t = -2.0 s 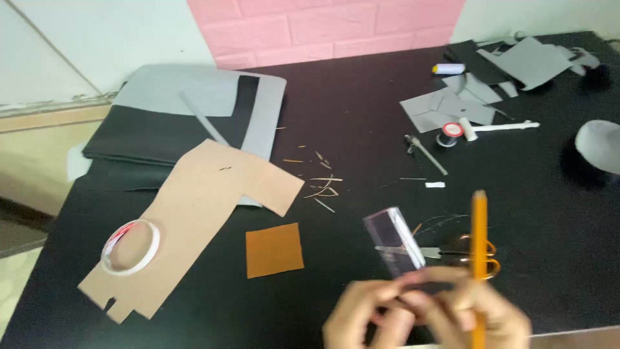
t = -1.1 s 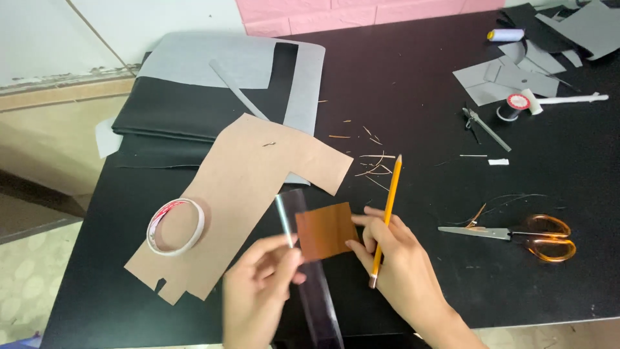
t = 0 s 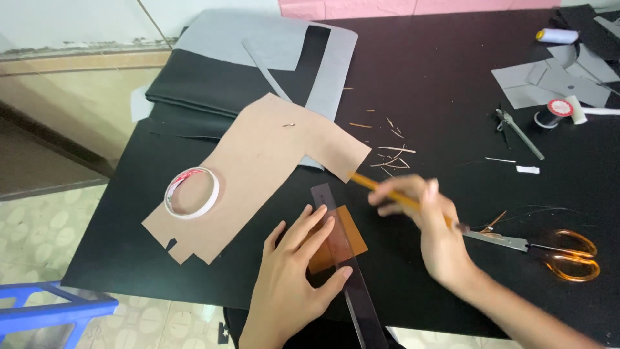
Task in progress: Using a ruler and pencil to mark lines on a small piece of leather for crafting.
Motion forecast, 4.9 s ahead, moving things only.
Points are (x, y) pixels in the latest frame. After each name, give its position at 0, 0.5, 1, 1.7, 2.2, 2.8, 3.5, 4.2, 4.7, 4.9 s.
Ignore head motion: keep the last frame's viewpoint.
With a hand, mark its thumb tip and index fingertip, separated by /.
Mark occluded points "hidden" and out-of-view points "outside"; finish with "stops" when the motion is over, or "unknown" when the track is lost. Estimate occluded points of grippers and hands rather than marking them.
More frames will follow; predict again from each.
transparent tinted ruler: (347, 268) (347, 257) (346, 252) (345, 249) (355, 250) stops
yellow pencil: (407, 202) (378, 172) (433, 140) (377, 181) (378, 181) (388, 175) (383, 183) (383, 192) (368, 195) (369, 200)
left hand: (349, 265)/(335, 219) (353, 259)/(335, 214) (348, 253)/(337, 213) (358, 259)/(335, 210) (363, 257)/(339, 206) (361, 259)/(336, 209) stops
right hand: (433, 187)/(377, 199) (379, 162)/(352, 162) (409, 148)/(395, 160) (366, 236)/(367, 221) (365, 237)/(359, 217) (408, 154)/(362, 159) (375, 182)/(353, 183) (379, 190)/(353, 198) (360, 195)/(342, 201) (360, 200)/(347, 202)

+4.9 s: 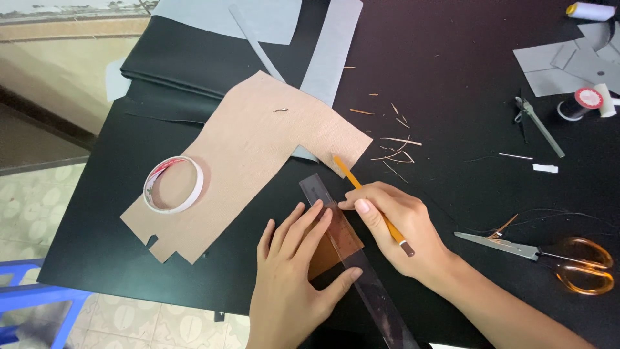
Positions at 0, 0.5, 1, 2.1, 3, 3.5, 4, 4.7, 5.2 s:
yellow pencil: (371, 203) (373, 211) (374, 212) (375, 212) (394, 185) (411, 189) (411, 192) (414, 193) (417, 189)
right hand: (361, 204)/(346, 203) (359, 208)/(349, 207) (355, 210)/(347, 210) (358, 210)/(352, 215) (375, 176)/(356, 163) (371, 172)/(356, 192) (369, 176)/(355, 199) (369, 177)/(356, 201) (371, 182)/(368, 216)

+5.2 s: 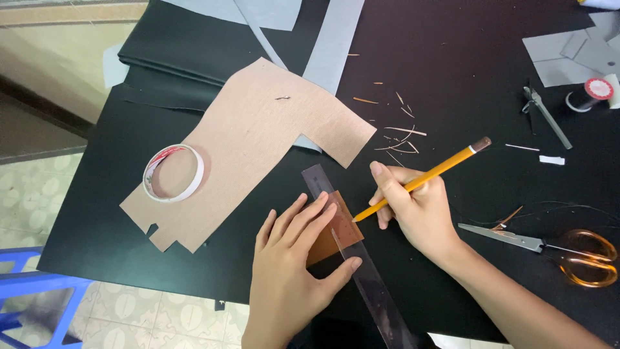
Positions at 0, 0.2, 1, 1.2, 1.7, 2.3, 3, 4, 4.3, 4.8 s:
yellow pencil: (422, 179) (420, 186) (419, 186) (417, 187) (411, 182) (394, 193) (382, 199) (400, 190) (420, 174) (415, 177)
right hand: (375, 171)/(372, 206) (370, 173)/(364, 201) (368, 181)/(386, 223) (369, 183)/(382, 225) (362, 169)/(371, 212) (355, 199)/(376, 232) (351, 224)/(361, 212) (365, 222)/(380, 202) (382, 180)/(405, 185) (376, 186)/(384, 184)

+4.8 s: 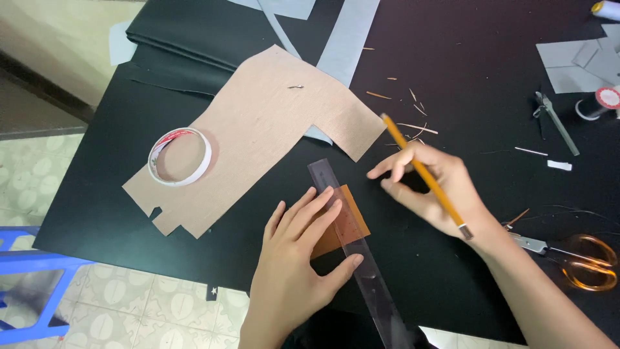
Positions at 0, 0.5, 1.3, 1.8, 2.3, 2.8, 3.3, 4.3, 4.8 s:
yellow pencil: (426, 176) (403, 192) (403, 197) (427, 183) (430, 185) (427, 190) (439, 192) (425, 196) (413, 197)
left hand: (362, 259)/(342, 203) (363, 256)/(343, 200) (367, 254)/(347, 198) (366, 255)/(345, 201) (367, 254)/(345, 199) (367, 253)/(345, 198) (367, 256)/(344, 200) (354, 246)/(339, 199) outside/(399, 309)
right hand: (386, 184)/(395, 182) (370, 222)/(378, 200) (370, 227)/(379, 203) (402, 154)/(373, 137) (376, 164)/(364, 177) (372, 167)/(363, 187) (379, 173)/(384, 217) (386, 170)/(362, 167) (390, 185)/(373, 189)

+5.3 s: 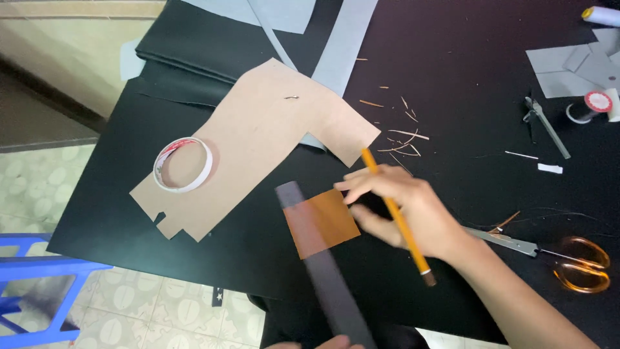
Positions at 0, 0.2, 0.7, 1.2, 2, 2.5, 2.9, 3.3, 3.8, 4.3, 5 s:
transparent tinted ruler: (281, 250) (259, 251) (213, 253) (220, 244) (257, 258) (308, 242) (304, 234) stops
yellow pencil: (397, 215) (359, 233) (386, 223) (378, 241) (383, 192) (422, 182) (447, 180) (408, 212) (379, 221) stops
small brown leather square: (322, 223) (323, 224) (338, 196) (335, 214) (339, 219) stops
right hand: (356, 214)/(348, 205) (325, 259)/(312, 217) (368, 204)/(365, 213) (334, 230)/(340, 218) (355, 198)/(355, 179) (389, 155)/(374, 167) (404, 144)/(375, 164) (357, 188)/(340, 200) (343, 232)/(327, 208) stops

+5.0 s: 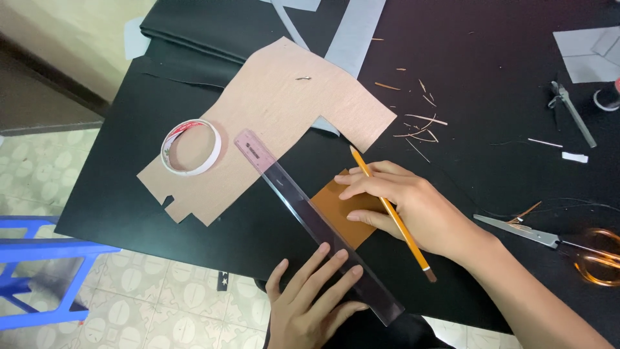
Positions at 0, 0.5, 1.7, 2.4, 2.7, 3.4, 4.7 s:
yellow pencil: (392, 212) (392, 213) (393, 213) (392, 213) (393, 212) (394, 210) (409, 181)
left hand: (366, 299)/(357, 263) (366, 301)/(357, 265) (366, 302)/(358, 268) (367, 300)/(358, 266) (366, 301)/(358, 266) (368, 301)/(356, 251) (368, 296)/(356, 249)
right hand: (353, 220)/(341, 200) (354, 222)/(341, 201) (353, 222)/(342, 199) (354, 222)/(342, 199) (355, 223)/(341, 199) (356, 220)/(343, 197) (354, 156)/(333, 158)

